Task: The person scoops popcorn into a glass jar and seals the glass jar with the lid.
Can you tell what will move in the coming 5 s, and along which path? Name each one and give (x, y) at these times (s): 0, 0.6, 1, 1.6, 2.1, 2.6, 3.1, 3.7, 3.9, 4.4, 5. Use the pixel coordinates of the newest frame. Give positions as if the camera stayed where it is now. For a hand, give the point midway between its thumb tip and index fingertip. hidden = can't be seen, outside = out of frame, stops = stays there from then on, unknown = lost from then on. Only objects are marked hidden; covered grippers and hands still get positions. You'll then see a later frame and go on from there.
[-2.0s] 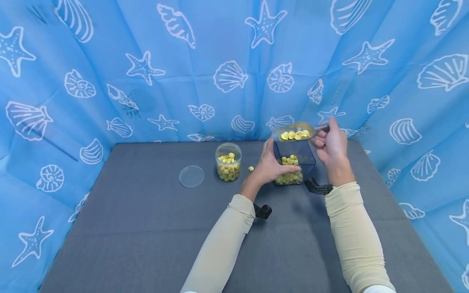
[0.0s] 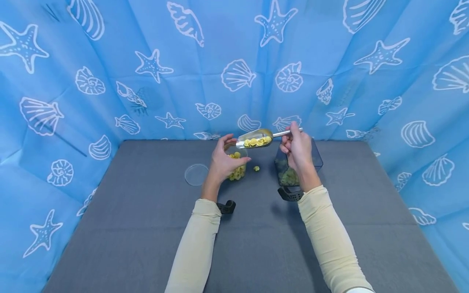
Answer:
metal scoop: (260, 138) (257, 144) (257, 144) (259, 141) (265, 131) (291, 125) (310, 131) (307, 147) (305, 151) (301, 156) (297, 160)
left hand: (245, 145) (245, 147) (245, 147) (246, 146) (249, 143) (268, 138) (290, 144) (298, 150) stops
right hand: (294, 126) (290, 126) (290, 126) (295, 125) (301, 122) (327, 117) (349, 114) (326, 123) (320, 127) (312, 135) (305, 142)

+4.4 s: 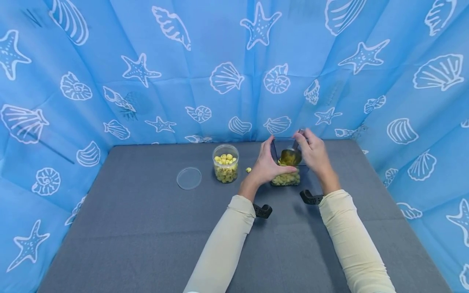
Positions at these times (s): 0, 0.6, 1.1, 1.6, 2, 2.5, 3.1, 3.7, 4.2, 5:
metal scoop: (291, 156) (287, 160) (286, 158) (287, 155) (292, 152) (296, 147) (296, 144) (303, 143) (308, 142) (309, 144)
right hand: (301, 135) (294, 142) (297, 139) (301, 134) (314, 130) (323, 129) (325, 126) (333, 126) (340, 128) (340, 130)

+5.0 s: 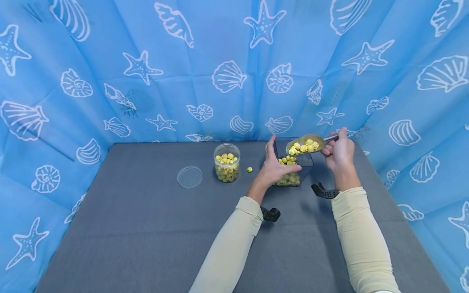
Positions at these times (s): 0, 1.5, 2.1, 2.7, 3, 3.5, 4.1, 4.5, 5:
metal scoop: (311, 144) (283, 130) (261, 132) (255, 138) (254, 140) (253, 141) (249, 142) (248, 142) (267, 129)
left hand: (292, 148) (267, 129) (246, 131) (239, 143) (239, 147) stops
right hand: (343, 131) (320, 118) (295, 122) (286, 127) (285, 127) (284, 127) (280, 124) (280, 122) (302, 111)

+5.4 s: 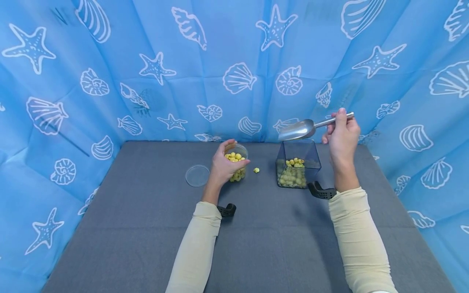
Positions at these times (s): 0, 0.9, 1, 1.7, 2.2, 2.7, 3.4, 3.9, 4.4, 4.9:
metal scoop: (302, 129) (302, 151) (301, 152) (300, 154) (300, 157) (297, 162) stops
single popcorn piece: (256, 170) (256, 170) (256, 170) (256, 170) (256, 170) (256, 170) hidden hidden (299, 143) hidden
right hand: (340, 112) (329, 130) (326, 132) (322, 136) (336, 131) (308, 133) (257, 164) (258, 171) (299, 134) (275, 148)

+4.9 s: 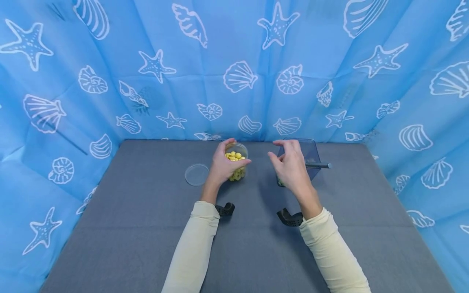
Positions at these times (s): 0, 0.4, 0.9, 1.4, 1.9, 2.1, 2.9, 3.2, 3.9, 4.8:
round translucent lid: (196, 174) (196, 174) (196, 174) (196, 174) (196, 174) (198, 173) (199, 173) (197, 172) (208, 162) (211, 152)
left hand: (246, 148) (243, 145) (230, 142) (218, 149) (205, 161) (201, 164) (200, 169) (198, 168) (209, 159) (216, 149)
right hand: (276, 148) (264, 155) (255, 155) (249, 156) (243, 157) (242, 158) (237, 158) stops

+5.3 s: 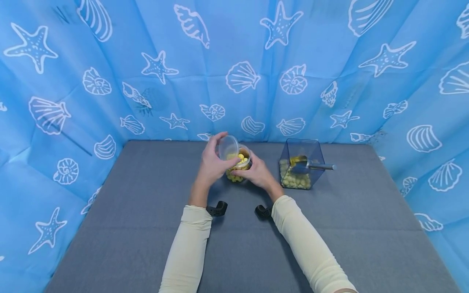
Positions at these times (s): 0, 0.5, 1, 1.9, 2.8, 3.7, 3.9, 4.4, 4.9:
round translucent lid: (227, 148) (239, 152) stops
left hand: (238, 145) (250, 149) (250, 150) (252, 149) (253, 150) (255, 151) (252, 147) (220, 149) (240, 159)
right hand: (239, 158) (242, 159) (242, 160) (243, 161) (243, 160) (244, 158) (243, 160) (253, 151) (239, 147)

